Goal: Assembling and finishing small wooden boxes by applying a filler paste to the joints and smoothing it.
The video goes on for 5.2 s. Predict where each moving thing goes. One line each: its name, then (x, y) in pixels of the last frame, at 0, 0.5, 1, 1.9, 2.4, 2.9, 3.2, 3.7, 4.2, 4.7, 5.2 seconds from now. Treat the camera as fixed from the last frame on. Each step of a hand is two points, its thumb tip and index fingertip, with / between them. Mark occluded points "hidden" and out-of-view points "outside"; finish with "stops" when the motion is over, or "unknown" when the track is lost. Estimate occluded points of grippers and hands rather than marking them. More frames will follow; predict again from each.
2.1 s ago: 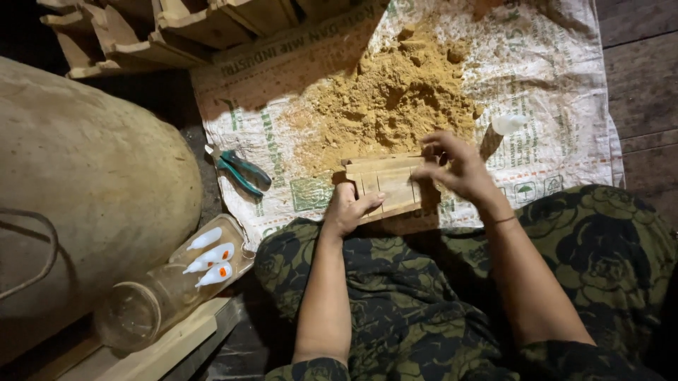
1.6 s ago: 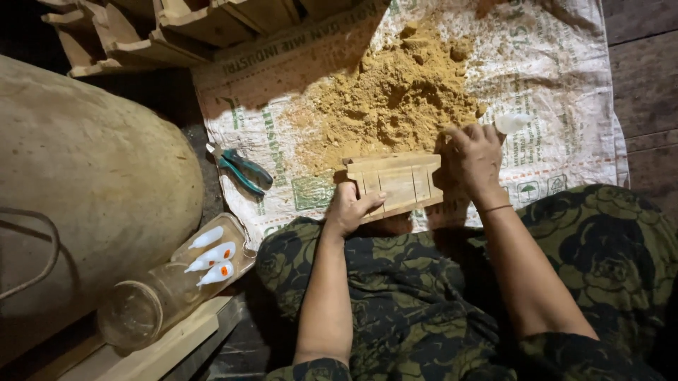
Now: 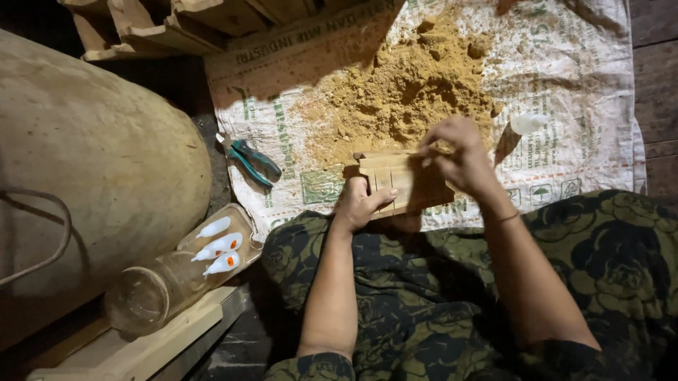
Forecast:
left hand: (393, 194)/(373, 206) (388, 192)/(370, 199) (395, 193)/(381, 194) (388, 195)/(373, 208) (392, 197)/(373, 207) (393, 197)/(372, 204) (394, 195)/(371, 204) (392, 193)/(375, 204) (392, 194)/(375, 204) (390, 195)/(379, 205) (387, 197)/(384, 201)
right hand: (422, 154)/(422, 151) (398, 156)/(398, 144) (388, 154)/(387, 140) (388, 168)/(387, 164) (399, 138)/(402, 139) (461, 136)/(464, 136) (414, 161)/(416, 160) (393, 159)/(392, 151) (403, 158)/(409, 142) (461, 139)/(467, 138) (445, 166)/(452, 162)

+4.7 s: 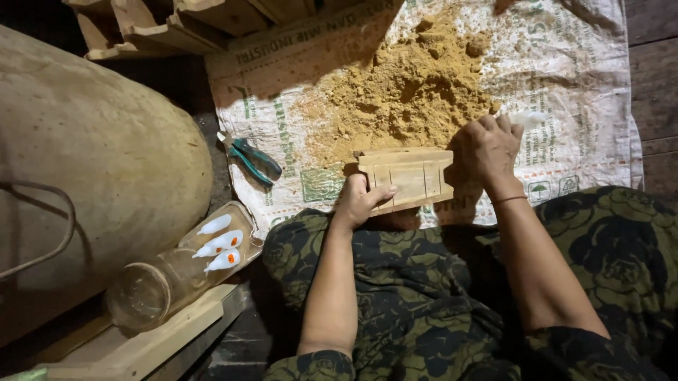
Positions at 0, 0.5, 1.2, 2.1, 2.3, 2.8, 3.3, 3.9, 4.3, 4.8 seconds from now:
small wooden box: (406, 180) (403, 179) (405, 178) (405, 181) (401, 179) (404, 183) (415, 185) (420, 181) stops
small white glue bottle: (524, 121) (524, 121) (524, 121) (524, 121) (524, 121) (524, 121) (481, 166) (397, 201) (393, 202) (391, 204)
left hand: (391, 191)/(379, 201) (388, 194)/(384, 198) (389, 193)/(383, 199) (394, 191)/(377, 200) (393, 190)/(377, 197) (380, 196)/(379, 193) (357, 201)/(343, 210) (363, 202)/(350, 203) (373, 196)/(362, 200) (374, 195)/(377, 187)
right hand: (461, 136)/(466, 135) (445, 162)/(451, 158) (461, 148)/(466, 145) (410, 147)/(413, 135) (404, 153)/(409, 139) (513, 130)/(567, 115) (471, 174)/(486, 159) (400, 206)/(401, 195) (400, 206)/(396, 197) (396, 207)/(395, 201)

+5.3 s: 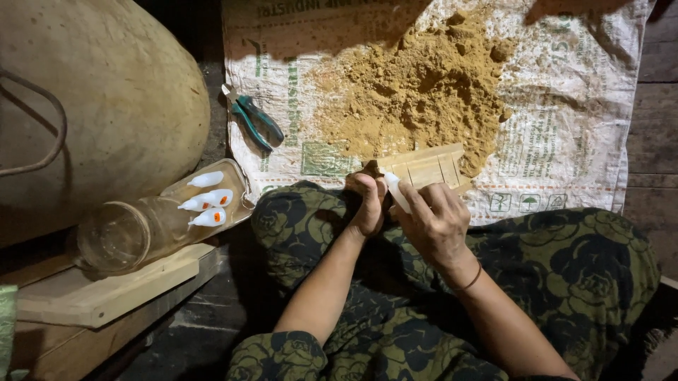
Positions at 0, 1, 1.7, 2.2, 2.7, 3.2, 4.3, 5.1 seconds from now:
small wooden box: (424, 177) (422, 177) (417, 180) (423, 181) (418, 181) (416, 180) (408, 180) (417, 181)
small white glue bottle: (397, 189) (406, 187) (416, 186) (428, 184) (437, 182) (444, 179) (459, 174) (491, 160)
left hand: (376, 179)/(390, 182) (382, 180)/(396, 192) (360, 171)/(369, 195) (365, 172)/(418, 174) (369, 175)/(409, 158) (362, 174)/(406, 161) (352, 175)/(375, 196) (404, 194)/(374, 195)
right hand: (396, 196)/(402, 189) (408, 195)/(411, 188) (419, 194)/(422, 188) (427, 187)/(432, 185) (437, 186)/(441, 184) (441, 182)/(449, 181) (456, 176)/(462, 176) (484, 168)/(498, 163)

